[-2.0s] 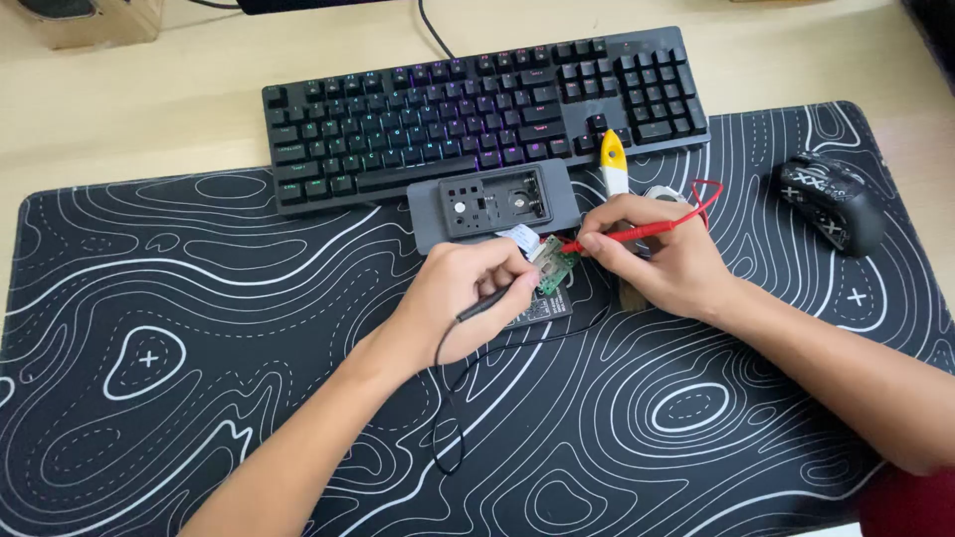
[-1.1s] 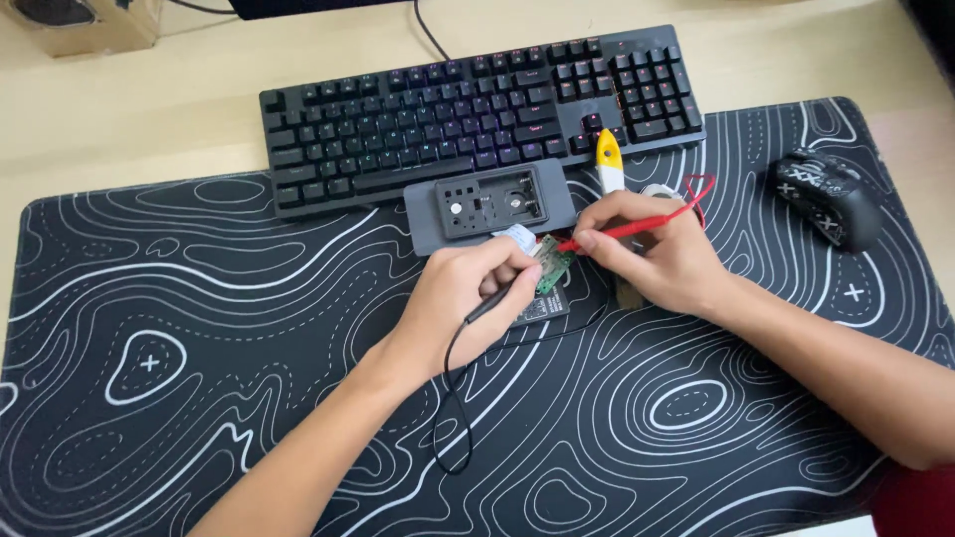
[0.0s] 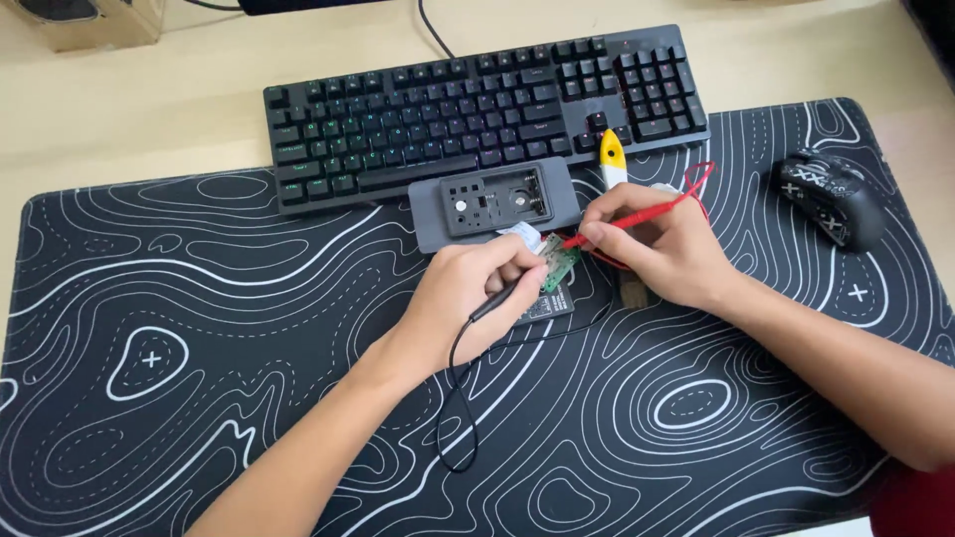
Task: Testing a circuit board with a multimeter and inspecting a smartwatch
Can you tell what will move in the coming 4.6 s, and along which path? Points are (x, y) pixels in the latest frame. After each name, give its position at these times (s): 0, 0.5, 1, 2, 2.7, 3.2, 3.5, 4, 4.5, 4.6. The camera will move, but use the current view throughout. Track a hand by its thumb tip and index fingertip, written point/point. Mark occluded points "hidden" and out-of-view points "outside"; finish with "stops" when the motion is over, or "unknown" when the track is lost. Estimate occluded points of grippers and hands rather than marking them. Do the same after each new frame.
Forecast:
red multimeter probe: (622, 224) (621, 234) (621, 234) (622, 246) (616, 260) stops
right hand: (586, 225)/(580, 226) (586, 236)/(579, 231) (586, 236)/(579, 231) (584, 245)/(579, 248) (580, 264)/(573, 263) (579, 260)/(571, 259) (583, 257)/(573, 254) (583, 258)/(574, 253) (586, 259)/(579, 257) (585, 263)/(577, 260)

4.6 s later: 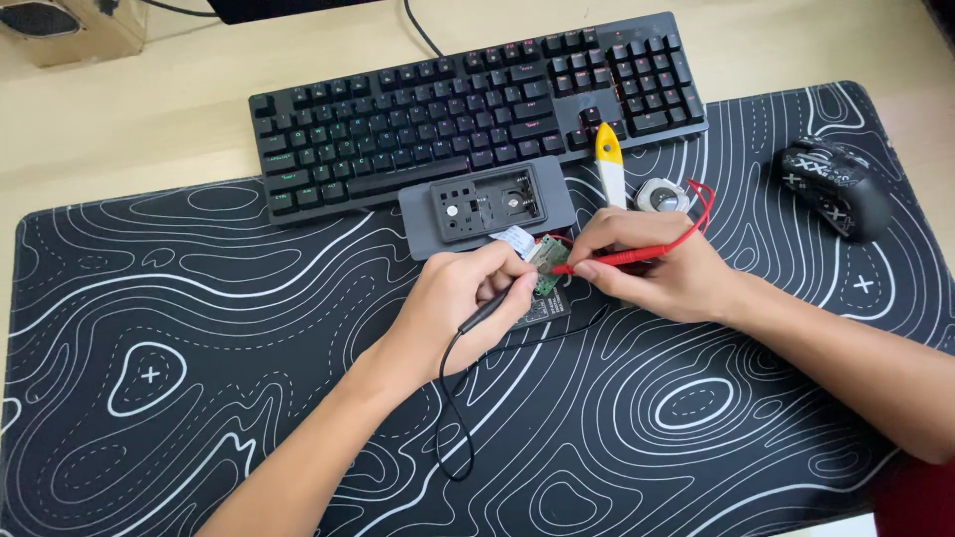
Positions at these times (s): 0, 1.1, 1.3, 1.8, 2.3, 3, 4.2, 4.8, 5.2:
red multimeter probe: (613, 258) (612, 242) (613, 252) (614, 265) (613, 237) (614, 253) (609, 269) stops
right hand: (577, 268)/(570, 266) (580, 249)/(571, 248) (577, 260)/(568, 259) (573, 272)/(569, 270) (582, 239)/(571, 238) (580, 258)/(572, 256) (566, 272)/(562, 269) (575, 265)/(569, 264) (574, 268)/(568, 267)

